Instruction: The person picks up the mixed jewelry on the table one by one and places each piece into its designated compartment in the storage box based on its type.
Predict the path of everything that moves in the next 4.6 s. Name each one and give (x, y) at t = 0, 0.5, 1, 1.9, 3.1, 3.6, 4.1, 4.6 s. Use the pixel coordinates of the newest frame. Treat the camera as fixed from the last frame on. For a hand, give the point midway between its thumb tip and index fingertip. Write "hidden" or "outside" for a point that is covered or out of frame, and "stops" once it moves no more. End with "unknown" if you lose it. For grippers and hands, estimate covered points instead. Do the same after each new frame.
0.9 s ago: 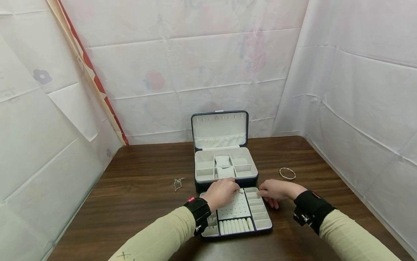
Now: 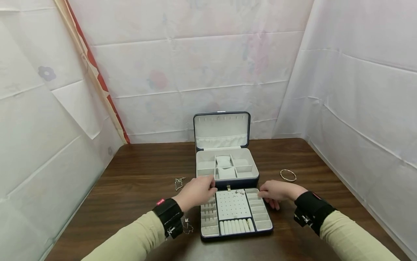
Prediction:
left hand: (209, 191) (191, 200) (191, 208) (196, 213) (196, 214) stops
right hand: (257, 200) (258, 200) (258, 200) (258, 200) (265, 183) (270, 180) (273, 183) (270, 186)

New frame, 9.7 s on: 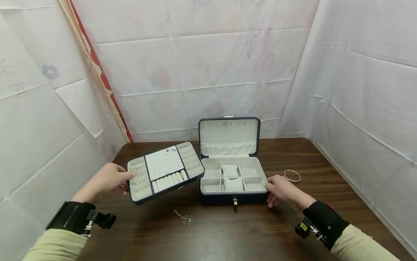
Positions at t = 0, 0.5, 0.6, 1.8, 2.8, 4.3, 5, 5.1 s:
navy jewelry tray with white compartments: hidden (152, 169) (150, 170) (142, 177) stops

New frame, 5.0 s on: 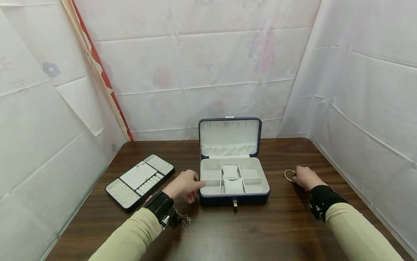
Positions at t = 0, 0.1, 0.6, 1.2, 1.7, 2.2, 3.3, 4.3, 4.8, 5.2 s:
silver bangle: (292, 175) (292, 176) (291, 177) (290, 178) (290, 181) (293, 184) (289, 175) (283, 162) (278, 159) (273, 158)
right hand: (292, 180) (292, 180) (293, 179) (294, 179) (294, 182) (293, 183) (289, 171) (283, 157) (279, 154) (274, 152)

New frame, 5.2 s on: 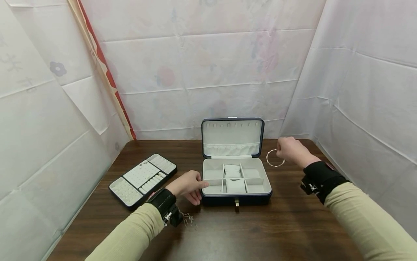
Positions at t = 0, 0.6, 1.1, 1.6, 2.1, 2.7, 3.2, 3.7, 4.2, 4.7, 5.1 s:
silver bangle: (276, 158) (269, 156) (264, 155) (260, 157) (258, 159) (256, 161) (253, 163) (254, 165) (254, 167) stops
right hand: (276, 153) (269, 151) (265, 150) (260, 151) (257, 153) (255, 155) (253, 157) (252, 159) stops

